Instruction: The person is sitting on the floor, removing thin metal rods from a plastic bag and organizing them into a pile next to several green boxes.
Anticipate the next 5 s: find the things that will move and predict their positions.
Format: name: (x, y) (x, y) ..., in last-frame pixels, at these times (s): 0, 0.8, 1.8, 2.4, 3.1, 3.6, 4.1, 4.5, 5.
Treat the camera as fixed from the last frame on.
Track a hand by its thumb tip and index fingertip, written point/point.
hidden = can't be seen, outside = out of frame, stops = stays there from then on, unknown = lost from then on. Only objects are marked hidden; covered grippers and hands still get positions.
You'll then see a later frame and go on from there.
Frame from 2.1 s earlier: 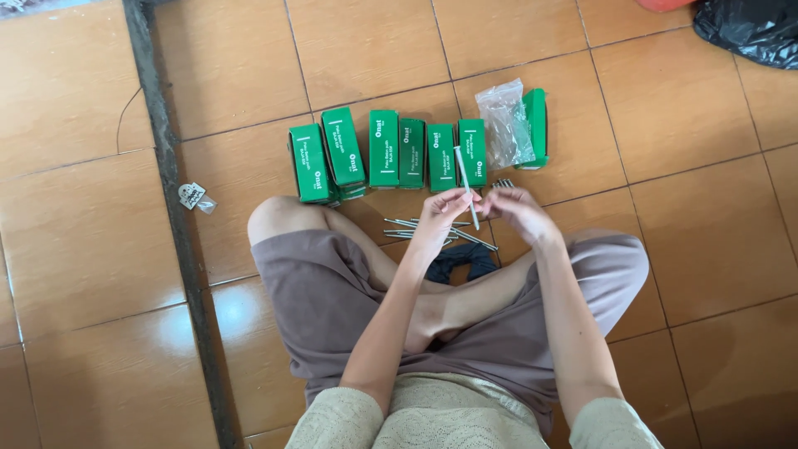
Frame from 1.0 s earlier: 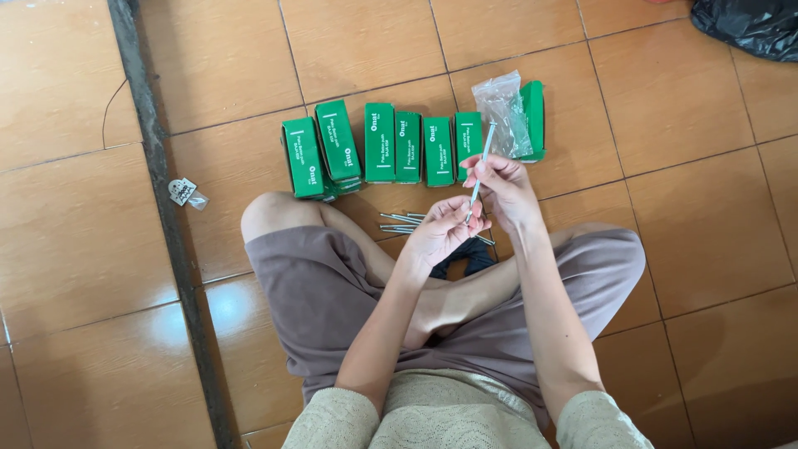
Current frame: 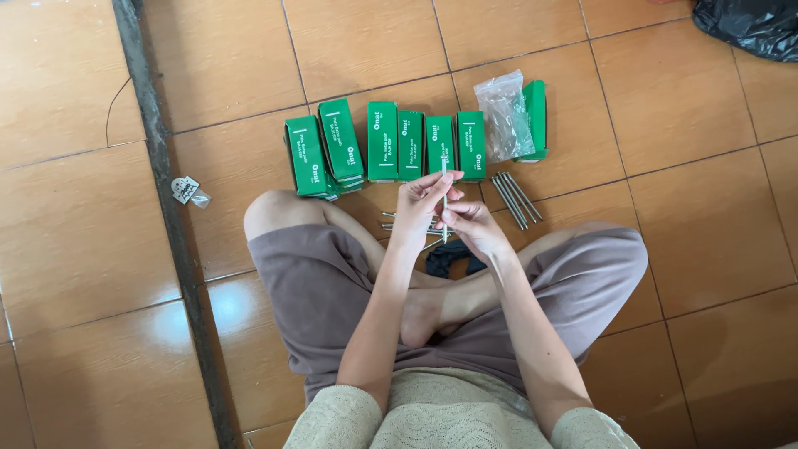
long steel nail: (445, 200) (444, 202) (456, 195) (535, 203) (528, 196) stops
left hand: (452, 178)/(457, 173) (430, 176)/(441, 176) (448, 187)/(457, 186) (409, 177)/(415, 170) (412, 179)/(418, 175) (412, 184)/(416, 181) (412, 186)/(413, 181) (400, 195)/(398, 196) (440, 185)/(438, 175)
right hand: (442, 214)/(437, 208) (439, 223)/(439, 220) (469, 217)/(468, 212) (542, 204)/(537, 206) (534, 196)/(532, 195) (463, 220)/(464, 217) (459, 217)/(462, 212) (456, 217)/(460, 215) (448, 221)/(444, 222)

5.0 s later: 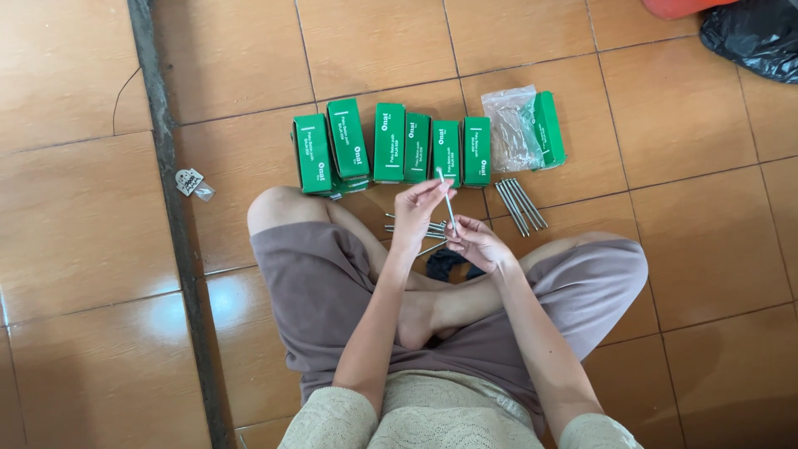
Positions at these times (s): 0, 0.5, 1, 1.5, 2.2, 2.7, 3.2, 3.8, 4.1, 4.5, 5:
long steel nail: (448, 203) (457, 209) (475, 212) (457, 179) (482, 178) (473, 177) (469, 181) (431, 209) (435, 211) (472, 215) (532, 197)
left hand: (447, 187)/(445, 177) (462, 197)/(459, 192) (478, 217)/(480, 209) (411, 177)/(418, 173) (443, 188)/(445, 194) (447, 187)/(454, 198) (445, 186)/(451, 204) (432, 181)/(417, 203) (443, 189)/(432, 213) (457, 213)/(453, 219) (439, 217)/(439, 218)
right hand: (453, 224)/(449, 225) (457, 214)/(454, 225) (473, 187)/(469, 203) (505, 177)/(494, 179) (451, 190)/(458, 191) (464, 174)/(476, 180) (468, 167)/(480, 174) (444, 237)/(442, 232) (439, 233)/(438, 229) (496, 222)/(496, 217) (538, 210)/(538, 207)

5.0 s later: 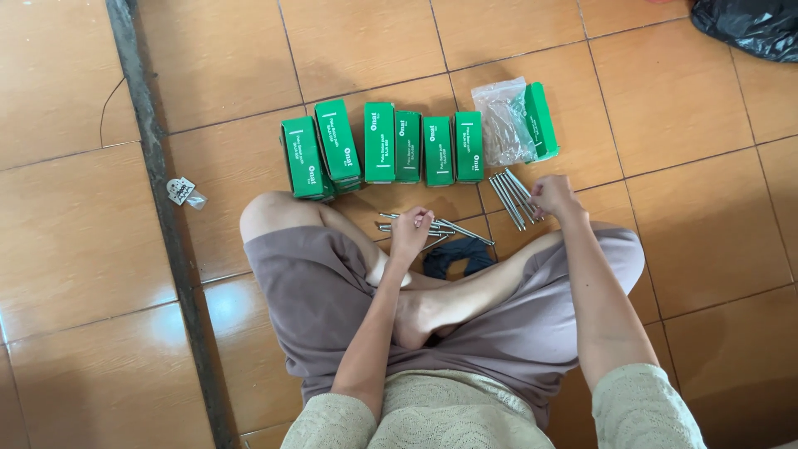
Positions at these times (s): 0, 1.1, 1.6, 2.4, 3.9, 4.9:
long steel nail: hidden (455, 225) (458, 211) (458, 188) (452, 189) (465, 204)
left hand: (432, 215)/(431, 216) (428, 222)/(428, 220) (434, 221)/(432, 221) (435, 191)/(432, 184) (456, 203)/(449, 199) (460, 208)/(457, 206)
right hand: (531, 203)/(532, 200) (465, 234)/(466, 229) (458, 219)/(457, 212) (486, 187)/(486, 184) (453, 208)/(449, 217) (460, 198)/(453, 211)

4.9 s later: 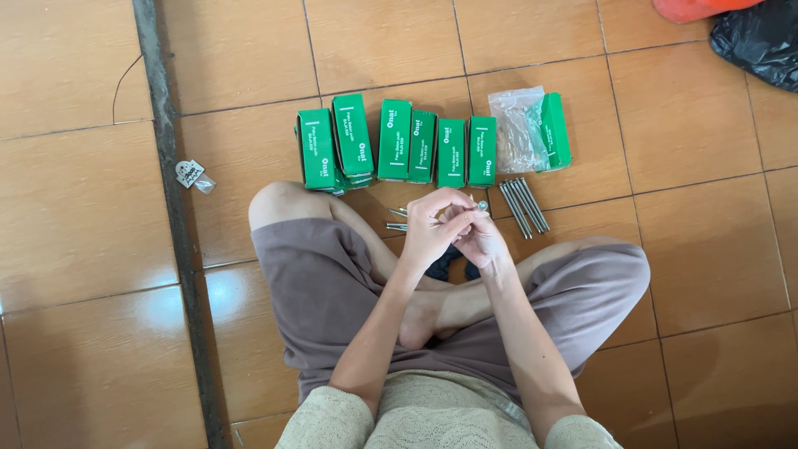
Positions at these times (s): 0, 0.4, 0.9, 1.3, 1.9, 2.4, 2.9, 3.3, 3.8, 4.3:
long steel nail: (480, 208) (448, 202) (455, 213) (473, 194) (488, 176) (488, 178) (486, 180) (469, 180) (443, 188) (517, 188)
left hand: (477, 212)/(475, 209) (441, 175)/(441, 178) (428, 180)/(431, 184) (447, 194)/(449, 205) (459, 194)/(461, 198) (478, 209)/(475, 202) (465, 205)/(466, 199) (430, 171)/(432, 169) (435, 171)/(437, 164) (465, 207)/(461, 192)
right hand: (474, 201)/(466, 214) (463, 215)/(462, 237) (473, 203)/(464, 222) (455, 201)/(462, 196) (472, 181)/(473, 182) (480, 176)/(476, 174) (487, 172)/(482, 175) (487, 189)/(484, 181) (451, 214)/(451, 204) (510, 201)/(512, 200)

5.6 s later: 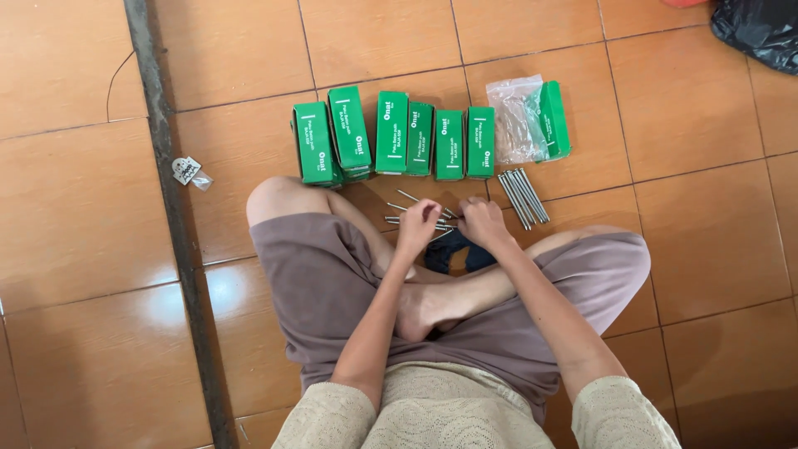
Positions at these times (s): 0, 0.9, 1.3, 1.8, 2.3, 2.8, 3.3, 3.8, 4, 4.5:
long steel nail: (454, 218) (448, 187) (471, 197) (474, 204) (470, 212) (460, 194) (427, 177) (436, 184) (446, 181) (460, 175)
left hand: (438, 210)/(441, 210) (451, 189)/(447, 182) (470, 201)/(468, 190) (476, 207)/(478, 198) (480, 209)/(481, 207) (461, 186)/(459, 177) (426, 171)/(433, 165) (406, 167)/(414, 163) (407, 170)/(415, 165) (423, 175)/(427, 168)
right hand: (462, 221)/(464, 216) (449, 197)/(443, 202) (461, 216)/(458, 216) (470, 203)/(456, 207) (477, 202)/(454, 208) (469, 203)/(469, 221) (458, 197)/(454, 207) (456, 196)/(462, 195) (470, 186)/(475, 185) (492, 175)/(496, 169)

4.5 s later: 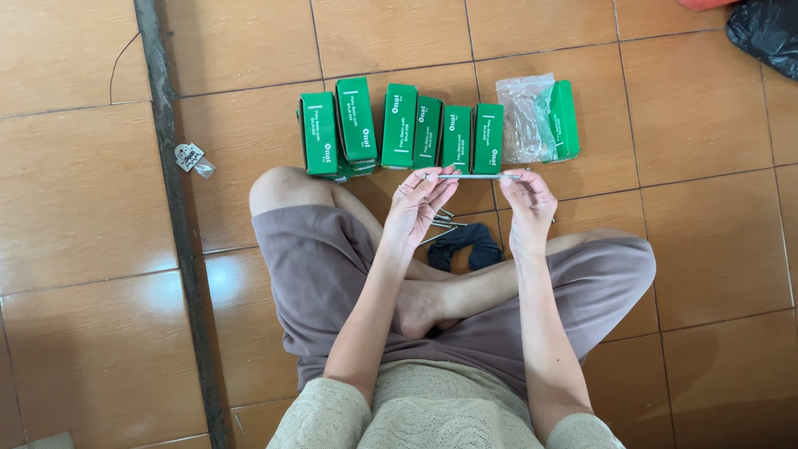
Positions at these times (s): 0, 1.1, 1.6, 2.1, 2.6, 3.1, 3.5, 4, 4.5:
long steel nail: (471, 177) (490, 191) (489, 205) (486, 215) (489, 203) (493, 188) (471, 189) (467, 190) (479, 209)
left hand: (432, 175)/(437, 167) (471, 224)/(472, 226) (472, 230)/(478, 235) (470, 233)/(478, 240) (470, 229)/(479, 235) (453, 191)/(456, 190) (448, 180)/(446, 181) (475, 199)/(471, 200) (489, 210)/(482, 204)
right hand: (504, 178)/(508, 173) (495, 180)/(496, 181) (499, 184)/(514, 158) (494, 189)/(500, 176) (516, 173)/(493, 169) (517, 188)/(521, 185) (489, 203)/(497, 198) (475, 213)/(469, 235) (465, 191)/(466, 202)

